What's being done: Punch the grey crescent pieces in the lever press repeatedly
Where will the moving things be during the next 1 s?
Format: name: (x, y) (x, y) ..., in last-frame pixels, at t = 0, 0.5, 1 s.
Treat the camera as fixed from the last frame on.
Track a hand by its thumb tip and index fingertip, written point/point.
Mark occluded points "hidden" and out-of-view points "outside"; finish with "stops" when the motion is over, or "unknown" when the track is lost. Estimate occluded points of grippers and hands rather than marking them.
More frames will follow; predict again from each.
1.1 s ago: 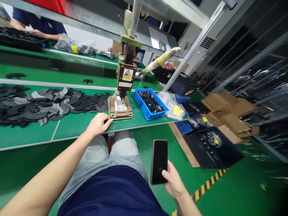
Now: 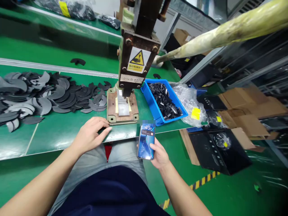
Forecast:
right hand: (150, 144)/(146, 134) (151, 141)/(146, 133) (153, 139)/(147, 132)

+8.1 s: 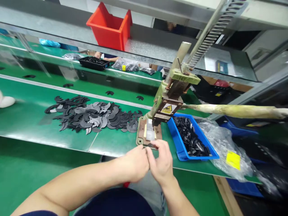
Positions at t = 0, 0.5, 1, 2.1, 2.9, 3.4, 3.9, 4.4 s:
tape-wrapped press lever: (230, 110) (230, 110) (230, 110) (230, 110) (230, 110) (243, 119) (188, 134) (188, 134)
small black plastic clip: hidden (163, 155) (159, 155) (149, 159) (148, 129) hidden hidden hidden
left hand: (151, 163)/(150, 161) (143, 117)/(143, 115) (132, 129)/(133, 121) (145, 158)/(146, 158) (147, 131)/(145, 130) (148, 129)/(150, 131) (144, 125)/(147, 126) (127, 122)/(132, 120)
right hand: (151, 151)/(152, 144) (162, 157)/(163, 153) (160, 157)/(159, 153) (153, 162)/(152, 157) (208, 138)/(209, 126) (236, 112)/(219, 121) (185, 153)/(184, 158) (190, 153)/(185, 156)

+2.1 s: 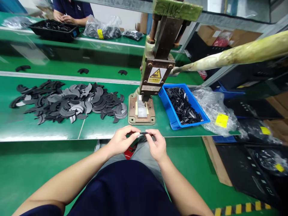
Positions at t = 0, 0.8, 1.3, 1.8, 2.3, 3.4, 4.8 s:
tape-wrapped press lever: (236, 55) (236, 55) (270, 54) (182, 101) stops
small black plastic clip: (143, 134) (139, 105) hidden hidden hidden hidden hidden
dark grey crescent piece: hidden hidden hidden hidden (121, 98) (126, 107) (139, 107)
left hand: (138, 134)/(140, 134) (138, 107)/(137, 107) (140, 105)/(142, 107) (135, 101)/(138, 102) (116, 101)/(121, 98) (126, 111)/(123, 111) (145, 104)/(141, 103)
right hand: (147, 135)/(146, 132) (207, 100)/(209, 86) (275, 35)/(228, 71) (179, 122)/(178, 128) (183, 122)/(179, 125) stops

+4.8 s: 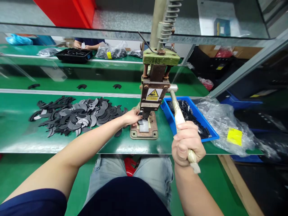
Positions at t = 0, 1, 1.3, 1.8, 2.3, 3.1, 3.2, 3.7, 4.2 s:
grey crescent piece: hidden hidden (111, 130) (125, 130) (132, 120) (137, 117) stops
left hand: (146, 118)/(142, 116) (120, 133)/(115, 131) (112, 134)/(109, 132) (124, 132)/(124, 133) (135, 118)/(130, 120) (140, 117)/(136, 118) stops

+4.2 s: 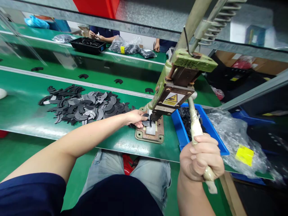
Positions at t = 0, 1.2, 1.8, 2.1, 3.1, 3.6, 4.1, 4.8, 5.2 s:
tape-wrapped press lever: (197, 131) outside stops
dark grey crescent piece: (151, 122) (150, 139) (148, 135) (146, 134) hidden hidden hidden hidden hidden
grey crescent piece: (146, 120) (142, 138) (144, 144) (145, 143) hidden hidden hidden hidden hidden
small black plastic clip: hidden hidden hidden hidden hidden hidden hidden (153, 151) (146, 152)
left hand: (150, 119)/(145, 119) (149, 137)/(140, 138) (148, 139)/(139, 141) (150, 138)/(140, 139) (130, 143)/(132, 141) (130, 144)/(131, 142) (131, 145)/(131, 143) (151, 156)/(154, 149) (143, 155)/(147, 150)
right hand: (201, 159)/(195, 161) (147, 139)/(147, 141) (148, 143)/(149, 144) (150, 144)/(148, 142) unknown

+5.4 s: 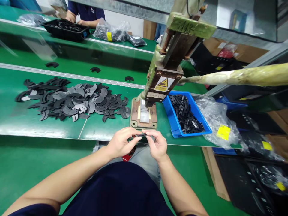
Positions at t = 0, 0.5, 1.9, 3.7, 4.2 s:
tape-wrapped press lever: (245, 77) (245, 77) hidden (187, 113) (186, 112)
small black plastic clip: (142, 136) (138, 121) hidden hidden hidden
dark grey crescent piece: hidden hidden (104, 115) (142, 109) (142, 111)
left hand: (139, 140)/(142, 135) (141, 125)/(139, 119) (109, 115)/(106, 115) (146, 108)/(141, 109) (148, 108)/(145, 107)
right hand: (148, 137)/(147, 134) (163, 128)/(165, 121) unknown

